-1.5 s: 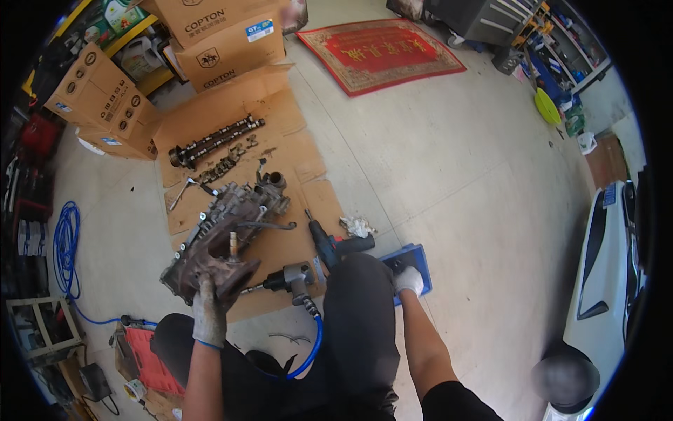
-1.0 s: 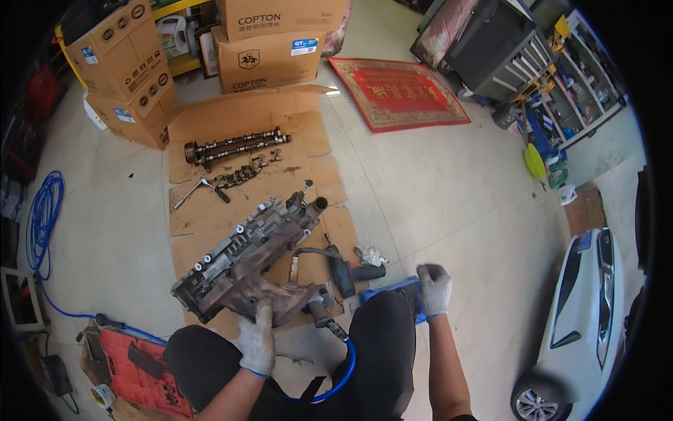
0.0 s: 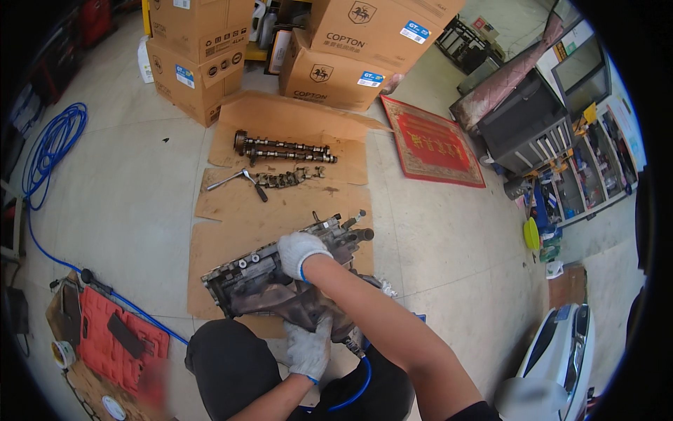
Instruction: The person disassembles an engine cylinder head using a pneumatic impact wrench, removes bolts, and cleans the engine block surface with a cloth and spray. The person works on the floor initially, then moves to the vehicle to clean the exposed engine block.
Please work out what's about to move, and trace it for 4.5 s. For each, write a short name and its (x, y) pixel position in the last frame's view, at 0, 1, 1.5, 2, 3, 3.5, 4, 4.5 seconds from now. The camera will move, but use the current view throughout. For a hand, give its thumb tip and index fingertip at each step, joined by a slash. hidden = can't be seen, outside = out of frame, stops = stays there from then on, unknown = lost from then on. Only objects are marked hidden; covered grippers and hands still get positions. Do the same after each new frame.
left hand: (328, 316)/(294, 312) (338, 304)/(306, 301) (333, 299)/(311, 294) (332, 298)/(300, 303) (328, 297)/(300, 301) (332, 298)/(301, 306) (334, 299)/(305, 301) (329, 295)/(299, 305)
right hand: (289, 257)/(288, 255) (292, 260)/(290, 247) (284, 252)/(281, 244) (283, 255)/(282, 249) (276, 249)/(278, 244) (280, 251)/(281, 246) stops

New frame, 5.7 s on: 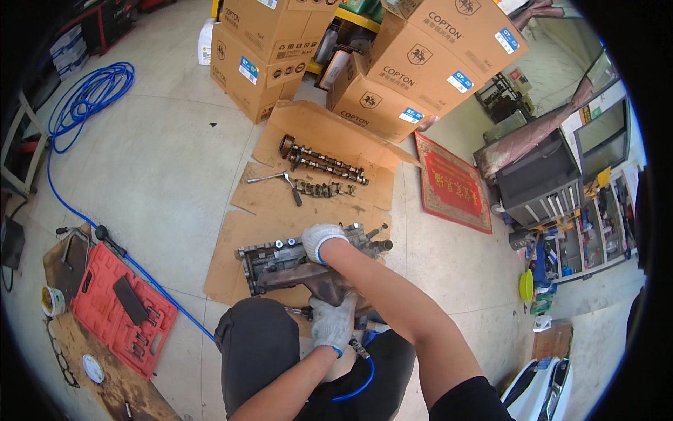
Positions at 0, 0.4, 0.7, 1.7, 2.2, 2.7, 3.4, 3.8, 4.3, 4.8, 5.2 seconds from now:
engine cylinder head with rusty exhaust manifold: (308, 264) (307, 264) (308, 265) (309, 267) (311, 267) (307, 264) (312, 263) (331, 260) (343, 262) (343, 259) (341, 256)
left hand: (352, 294)/(319, 299) (350, 299)/(327, 295) (351, 297)/(322, 298) (351, 298)/(321, 300) (358, 297)/(325, 304) (358, 293)/(323, 300) (345, 320)/(328, 304) (299, 260)/(300, 250) (299, 261)/(302, 256) (294, 263)/(301, 255) (284, 257)/(283, 249)
right hand: (310, 247)/(310, 244) (312, 251)/(313, 246) (312, 251)/(311, 247) (308, 248)/(308, 246) (313, 249)/(315, 246) (312, 247)/(314, 243) (349, 302)/(367, 285) (347, 305)/(366, 285) (335, 307)/(370, 284) (339, 305)/(369, 282) (338, 303)/(356, 284)

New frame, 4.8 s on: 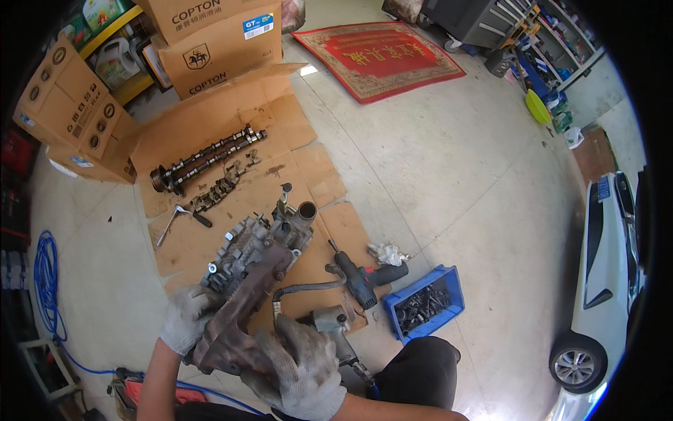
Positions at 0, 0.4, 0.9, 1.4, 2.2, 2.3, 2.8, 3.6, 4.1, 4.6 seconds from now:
engine cylinder head with rusty exhaust manifold: (248, 284) (257, 271) (247, 271) (247, 272) (256, 271) (255, 270) (255, 273) (234, 295) (236, 300) (231, 302)
silver pneumatic impact wrench: (329, 322) (329, 322) (329, 322) (329, 322) (329, 322) (329, 322) (329, 322) (329, 322) (345, 317) (550, 341)
left hand: (218, 314)/(217, 302) (207, 314)/(203, 304) (176, 303)/(177, 299) (183, 305)/(183, 300) (202, 296)/(196, 291) (197, 296)/(192, 291) (197, 301)/(195, 288) (218, 359)/(235, 321) (244, 336)/(253, 317) (267, 335)/(262, 324)
right hand: (250, 375)/(265, 329) (247, 373)/(253, 336) (235, 380)/(233, 352) (234, 375)/(234, 343) (235, 374)/(232, 343) (237, 375)/(235, 342) (234, 374)/(237, 339) (343, 316)/(359, 298) (348, 344)/(346, 346) (505, 390)/(506, 345)

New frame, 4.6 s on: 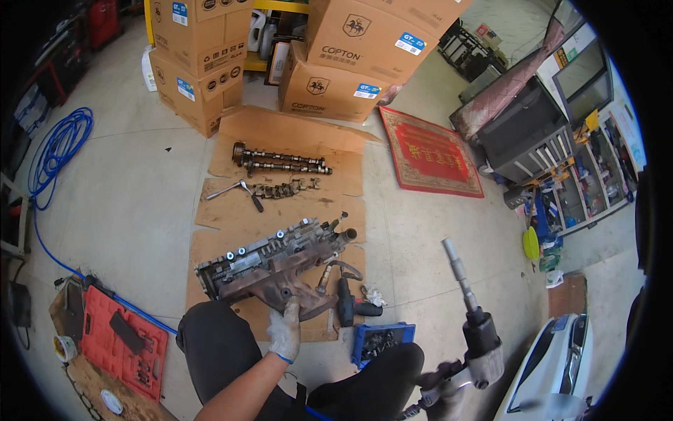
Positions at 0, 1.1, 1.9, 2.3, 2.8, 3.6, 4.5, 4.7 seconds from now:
engine cylinder head with rusty exhaust manifold: (273, 265) (282, 276) (282, 277) (280, 276) (274, 273) (274, 276) (281, 272) (280, 273)
silver pneumatic impact wrench: (482, 356) (366, 290) (353, 310) (337, 309) (306, 316) (417, 308) (365, 329) (349, 331)
left hand: (294, 298)/(281, 294) (335, 328)/(315, 321) (340, 326)/(317, 320) (340, 327)/(311, 317) (319, 321)/(310, 313) (319, 318)/(301, 310) (287, 318)/(283, 310) (292, 323)/(282, 313)
right hand: (448, 381)/(450, 357) (349, 333)/(353, 316) (368, 337)/(355, 316) (356, 339)/(345, 313) (322, 344)/(332, 324) (391, 352)/(400, 335) (361, 367)/(365, 355) (351, 365)/(357, 353)

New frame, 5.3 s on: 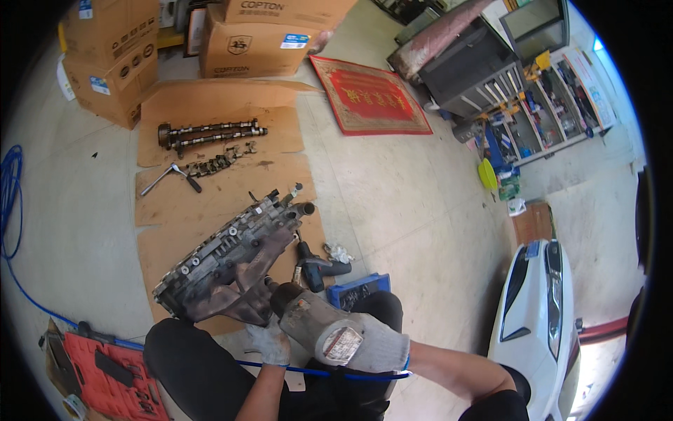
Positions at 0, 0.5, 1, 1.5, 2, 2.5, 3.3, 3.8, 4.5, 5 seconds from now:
engine cylinder head with rusty exhaust manifold: (233, 261) (234, 259) (235, 261) (239, 259) (249, 253) (246, 253) (253, 258) (250, 255) (239, 264) (232, 262)
silver pneumatic impact wrench: (318, 326) (324, 322) (410, 296) (342, 312) (297, 326) (306, 323) (301, 319) (312, 312) (373, 309) (318, 331)
left hand: (274, 310)/(260, 298) (276, 303)/(261, 294) (266, 304)/(248, 296) (244, 306)/(239, 294) (243, 303)/(236, 288) (249, 310)/(236, 295) (239, 311)/(245, 292) (235, 294)/(239, 282) (273, 304)/(254, 289) (277, 310)/(257, 296)
right hand: (329, 354)/(319, 334) (330, 357)/(320, 338) (387, 345)/(382, 318) (324, 323)/(314, 327) (294, 332)/(293, 327) (240, 282)/(243, 272) (298, 323)/(296, 311) (307, 330)/(303, 329) (366, 362)/(363, 336) (332, 371)/(332, 345)

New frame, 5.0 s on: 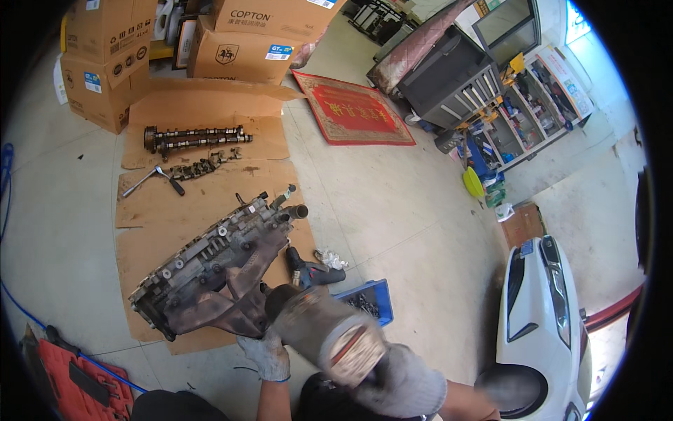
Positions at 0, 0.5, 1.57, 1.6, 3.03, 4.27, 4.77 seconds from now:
engine cylinder head with rusty exhaust manifold: (219, 269) (219, 271) (215, 271) (215, 269) (213, 273) (231, 266) (291, 250)
silver pneumatic impact wrench: (326, 335) (338, 325) (356, 304) (360, 305) (237, 368) (113, 299) hidden
left hand: (271, 322)/(248, 308) (281, 316)/(251, 305) (283, 306)/(254, 296) (282, 306)/(254, 297) (275, 294)/(258, 289) (249, 295)/(248, 282) (223, 327)/(210, 261)
right hand: (348, 382)/(344, 352) (345, 386)/(345, 367) (360, 341)/(351, 320) (361, 342)/(352, 323) (246, 369)/(234, 374) (281, 310)/(284, 270) (270, 304)/(276, 262)

